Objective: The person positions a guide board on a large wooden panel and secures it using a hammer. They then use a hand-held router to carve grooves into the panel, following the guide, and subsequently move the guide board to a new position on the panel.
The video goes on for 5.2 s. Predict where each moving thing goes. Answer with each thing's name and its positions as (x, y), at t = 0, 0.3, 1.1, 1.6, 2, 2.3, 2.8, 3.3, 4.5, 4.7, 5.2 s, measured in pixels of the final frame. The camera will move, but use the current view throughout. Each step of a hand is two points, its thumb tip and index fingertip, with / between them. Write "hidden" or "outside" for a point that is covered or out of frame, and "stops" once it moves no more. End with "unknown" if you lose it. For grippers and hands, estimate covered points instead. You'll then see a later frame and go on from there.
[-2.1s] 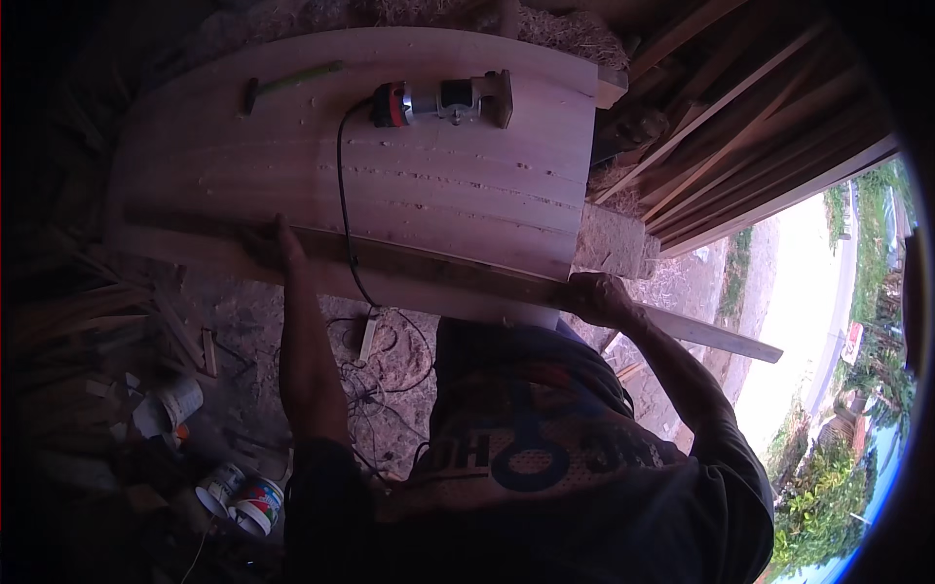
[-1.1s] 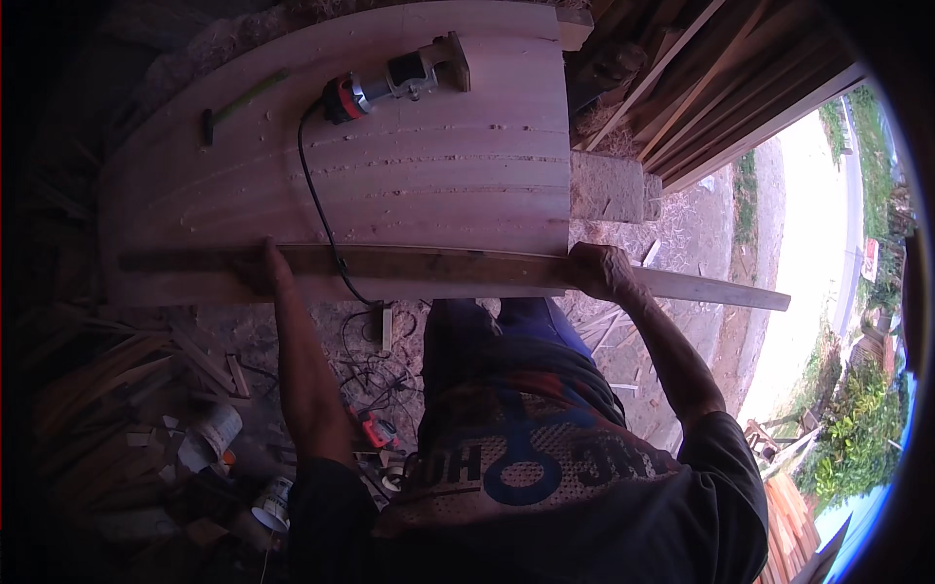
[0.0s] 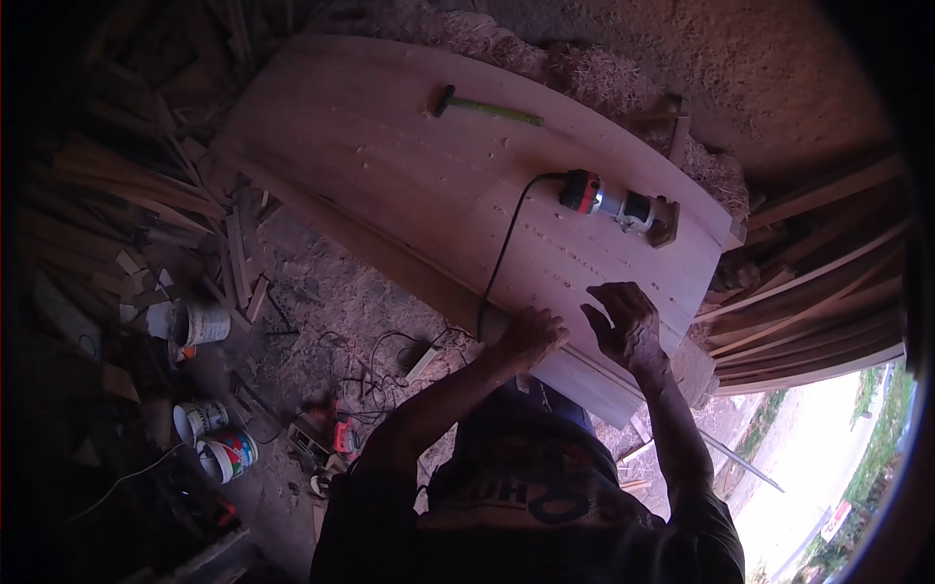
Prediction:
long wooden guide board: (475, 314) (478, 312) (489, 315) (532, 332) (530, 338) (535, 339) (499, 299) (459, 285) (413, 277) (414, 279) (449, 282)
green-handled hammer: (485, 108) (482, 104) (588, 287) (637, 361) (640, 349) (635, 359) (645, 369) (560, 271) (344, 201) (337, 202) (418, 151)
left hand: (557, 346)/(560, 336) (567, 354)/(576, 341) (558, 354)/(563, 348) (552, 343)/(558, 341) (540, 345)/(555, 338) (549, 346)/(554, 340) (443, 249)/(389, 228) (367, 216)/(338, 213) (367, 234)/(341, 230) (367, 232)/(340, 228) (376, 220)/(335, 219)
right hand: (589, 307)/(595, 290) (509, 122)/(503, 99) (604, 310)/(598, 279) (646, 371)/(633, 350) (643, 365)/(631, 344) (637, 374)/(629, 348) (643, 383)/(651, 377) (561, 295)/(561, 277) (335, 216)/(339, 208) (332, 214)/(334, 200) (431, 173)/(420, 148)

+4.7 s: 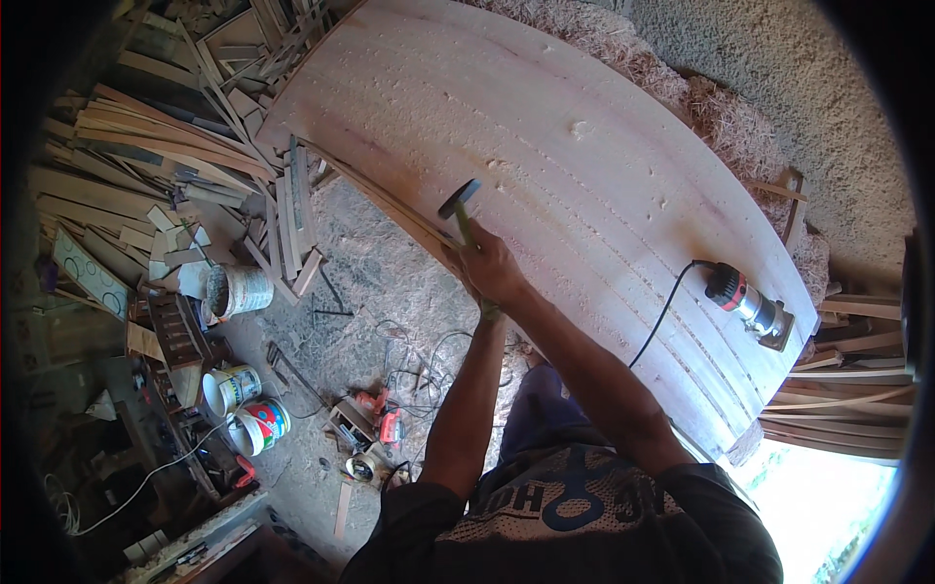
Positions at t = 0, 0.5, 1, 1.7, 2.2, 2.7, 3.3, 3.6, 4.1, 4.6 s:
long wooden guide board: (533, 324) (568, 333) (589, 324) (597, 349) (601, 351) (597, 356) (578, 347) (598, 363) (629, 394) (620, 398)
green-handled hammer: (467, 234) (570, 186) (591, 199) stops
left hand: (485, 260)/(449, 246) (496, 246)/(443, 234) (519, 235)/(459, 218) (509, 251)/(452, 239) (516, 247)/(458, 234) (509, 254)/(452, 240) (508, 267)/(456, 251) (500, 258)/(453, 246) (500, 242)/(454, 226) (489, 235)/(445, 225)
right hand: (460, 248)/(458, 224) (578, 214)/(567, 179) (658, 328)/(666, 300) (688, 452)/(711, 432) (688, 450)/(711, 432) (686, 454)/(708, 436) (686, 458)/(708, 439) (685, 454)/(706, 436) (682, 468)/(707, 452) (677, 474)/(699, 461)

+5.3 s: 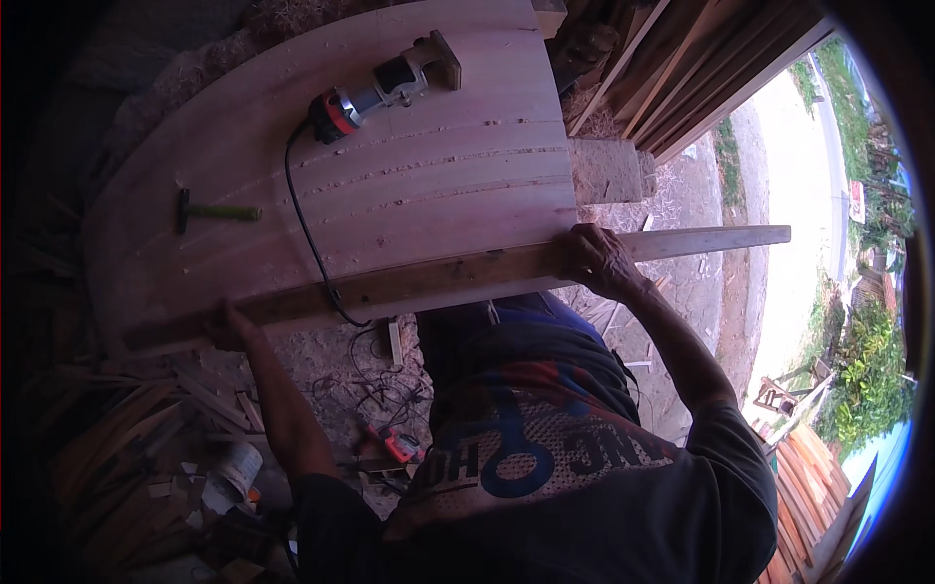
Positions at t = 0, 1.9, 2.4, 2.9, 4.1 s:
long wooden guide board: (409, 282) (372, 279) (411, 286) (413, 286) (383, 283)

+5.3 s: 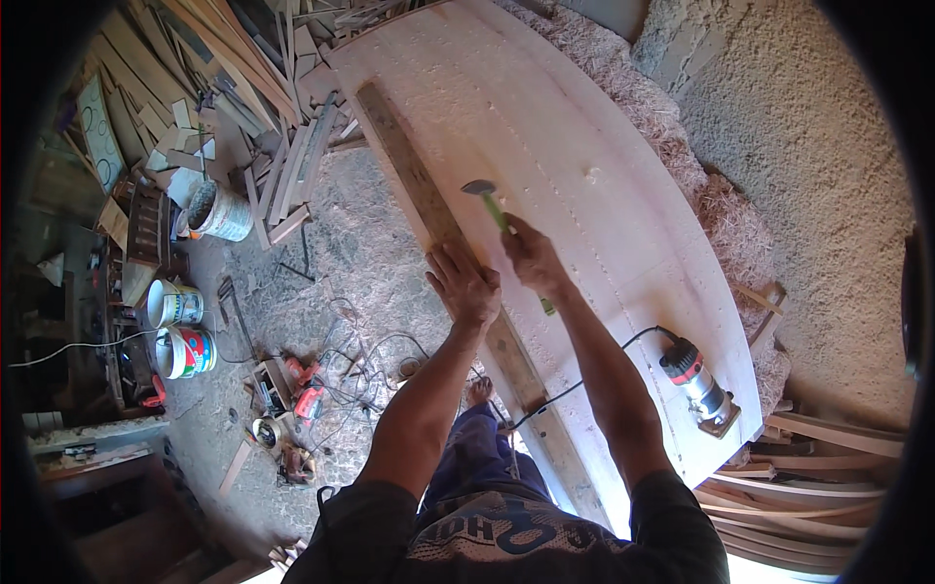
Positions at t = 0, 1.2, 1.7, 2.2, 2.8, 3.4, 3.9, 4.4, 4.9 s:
long wooden guide board: (500, 343) (516, 369) (553, 444) (562, 473) (562, 479) (555, 461) (560, 460) (556, 444) (530, 426)
green-handled hammer: (507, 234) (494, 239) (651, 503) (623, 526) (624, 526) (611, 527) (612, 523) (750, 412) (730, 409)
left hand: (487, 269)/(444, 246) (491, 268)/(447, 244) (488, 316)/(448, 279) (569, 434)/(532, 412) (565, 433)/(533, 414) (572, 436)/(538, 417) (575, 433)/(540, 411) (577, 440)/(546, 421) (574, 444)/(538, 427)
right hand: (507, 237)/(505, 220) (491, 271)/(496, 228) (636, 504)/(647, 502) (605, 527)/(615, 525) (611, 525)/(615, 522) (600, 528)/(608, 510) (604, 523)/(608, 508) (745, 416)/(758, 397) (721, 370)/(728, 349)

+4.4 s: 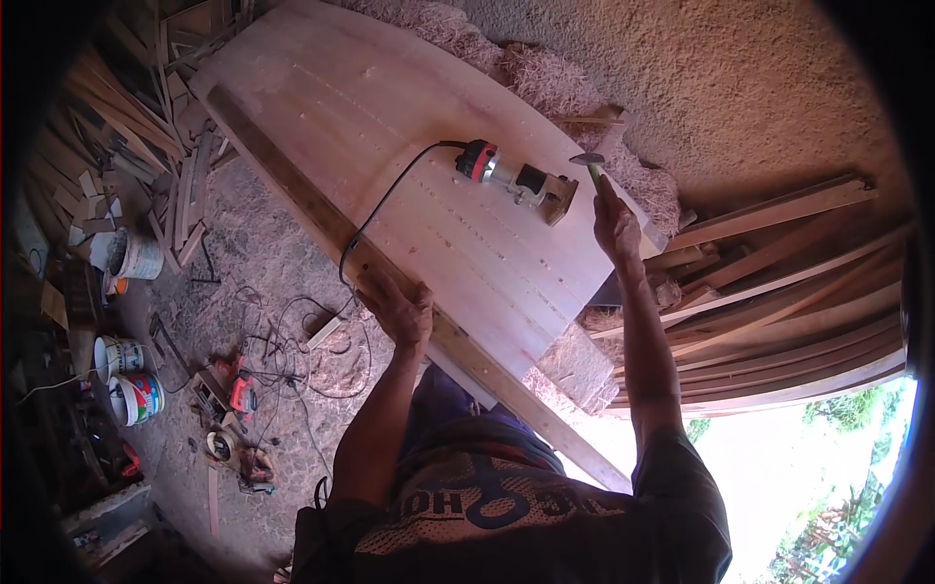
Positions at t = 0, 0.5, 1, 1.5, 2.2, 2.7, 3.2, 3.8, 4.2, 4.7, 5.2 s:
long wooden guide board: (405, 299) (369, 285) (423, 301) stops
green-handled hammer: (602, 194) (588, 210) stops
corded hand-held router: (516, 180) (516, 180) (508, 179) (484, 219) (566, 335) (585, 349) (569, 379) (559, 373) (555, 372) (530, 348) (509, 320)
left hand: (422, 286)/(374, 267) (418, 290)/(368, 276) (429, 289)/(376, 273) (428, 279)/(384, 257) (559, 313)/(551, 265) (575, 324)/(570, 282) (407, 296)/(380, 282) (411, 298)/(384, 283) stops
right hand: (597, 199)/(602, 176) (550, 173)/(555, 158) (542, 214)/(521, 194) (516, 263)/(509, 233) (531, 355)/(531, 313) (545, 361)/(545, 323) (542, 389)/(536, 368) (552, 361)/(534, 338) (551, 357)/(528, 336) (522, 345)/(509, 323) (499, 336)/(484, 297)

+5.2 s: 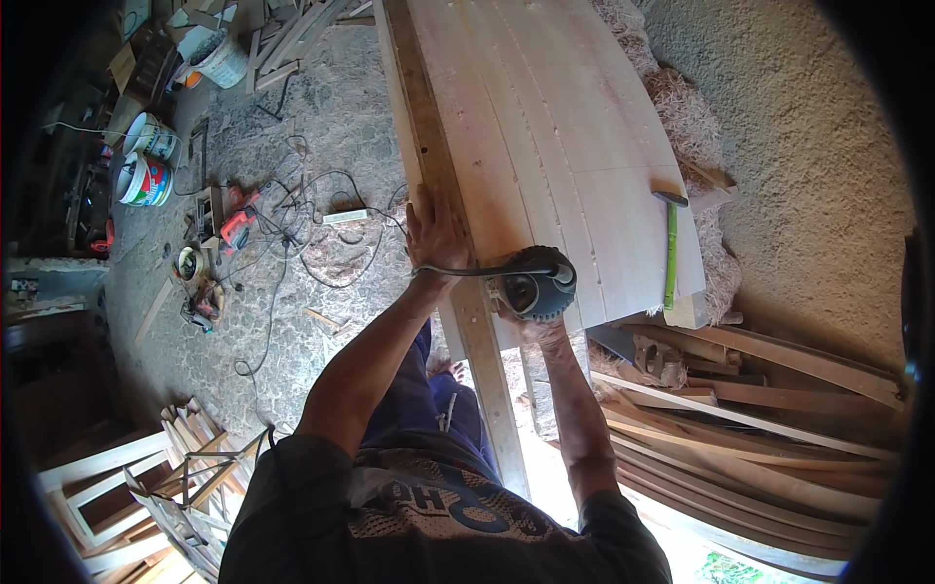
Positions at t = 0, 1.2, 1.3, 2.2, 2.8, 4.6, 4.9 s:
corded hand-held router: (533, 285) (501, 176) (499, 166) (481, 113) (474, 85) (457, 18) (457, 13)
left hand: (455, 216)/(437, 186) (448, 196)/(435, 166) (445, 181)/(433, 156) (426, 109)/(419, 92) (421, 83)/(413, 67) (418, 88)/(409, 56) (423, 89)/(410, 59)
right hand: (511, 298)/(518, 255) (470, 209)/(483, 163) (469, 202)/(482, 156) (452, 149)/(468, 110) (446, 120)/(457, 88) (429, 52)/(441, 24) (430, 45)/(440, 20)

